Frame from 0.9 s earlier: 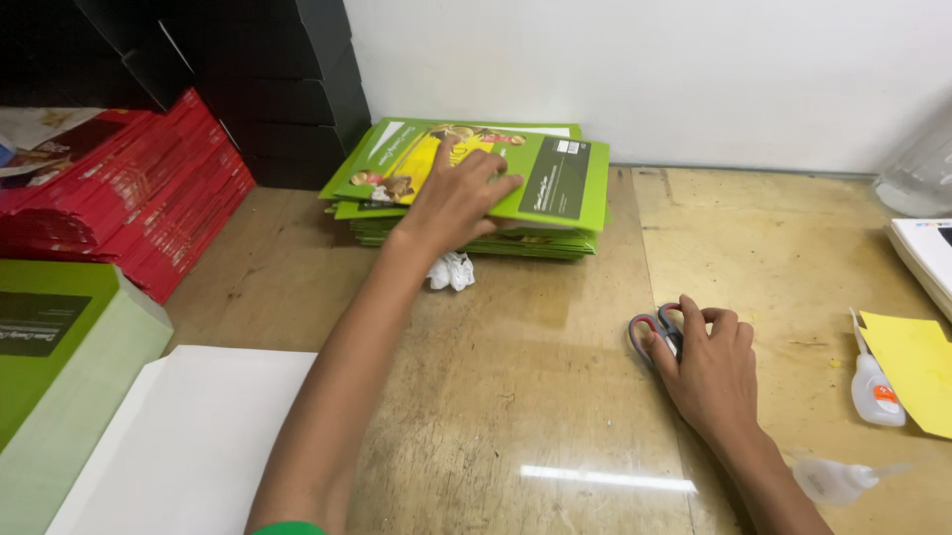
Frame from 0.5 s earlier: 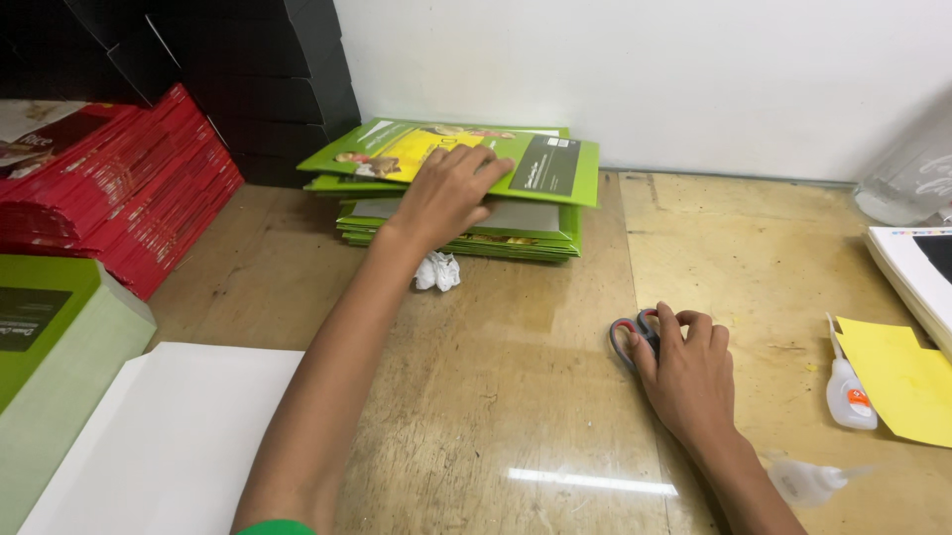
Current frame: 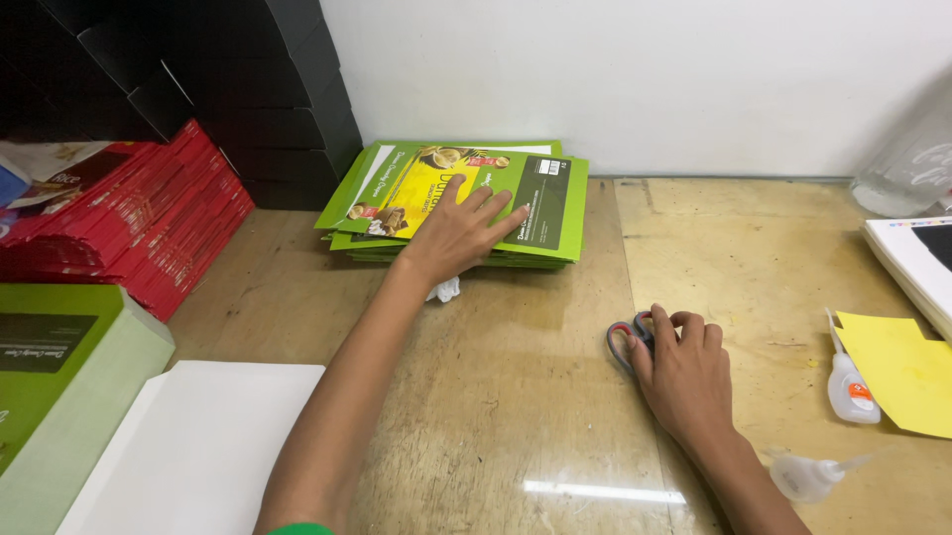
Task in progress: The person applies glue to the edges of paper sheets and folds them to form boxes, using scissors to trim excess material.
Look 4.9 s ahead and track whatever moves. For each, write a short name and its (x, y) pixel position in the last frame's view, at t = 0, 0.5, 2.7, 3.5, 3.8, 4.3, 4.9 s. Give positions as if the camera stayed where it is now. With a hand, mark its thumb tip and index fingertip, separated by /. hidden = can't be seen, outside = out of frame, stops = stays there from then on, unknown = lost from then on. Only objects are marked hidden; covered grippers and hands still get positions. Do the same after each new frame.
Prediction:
bundle of green durian crepe boxes: (458, 199) (460, 128) (536, 430) (562, 406) (556, 401) (544, 401) (545, 373)
left hand: (482, 231)/(522, 208) (441, 157)/(466, 130) (417, 470)/(366, 382) (349, 389)/(382, 347) (369, 373)/(384, 340) (280, 446)/(369, 350) (445, 480)/(421, 411)
right hand: (633, 342)/(652, 314) (634, 341)/(653, 312) (567, 477)/(582, 72) (746, 426)/(751, 301) (683, 415)/(676, 354) (661, 375)/(705, 303) (646, 410)/(637, 367)

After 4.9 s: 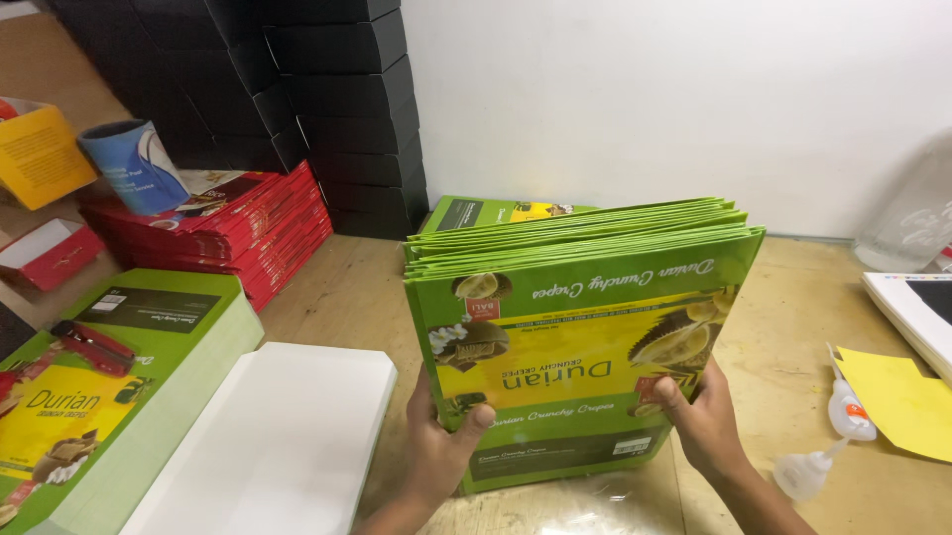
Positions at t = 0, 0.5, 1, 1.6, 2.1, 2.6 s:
bundle of green durian crepe boxes: (573, 351) (578, 356) (583, 308) (530, 226) (515, 221) (515, 221)
left hand: (494, 408)/(474, 369) (512, 433)/(489, 378) (506, 370)/(494, 350) (504, 233)/(511, 226) (548, 285)/(556, 234) (556, 273)/(564, 228)
right hand: (655, 386)/(650, 364) (676, 394)/(653, 374) (625, 379)/(632, 363) (578, 448)/(578, 422) stops

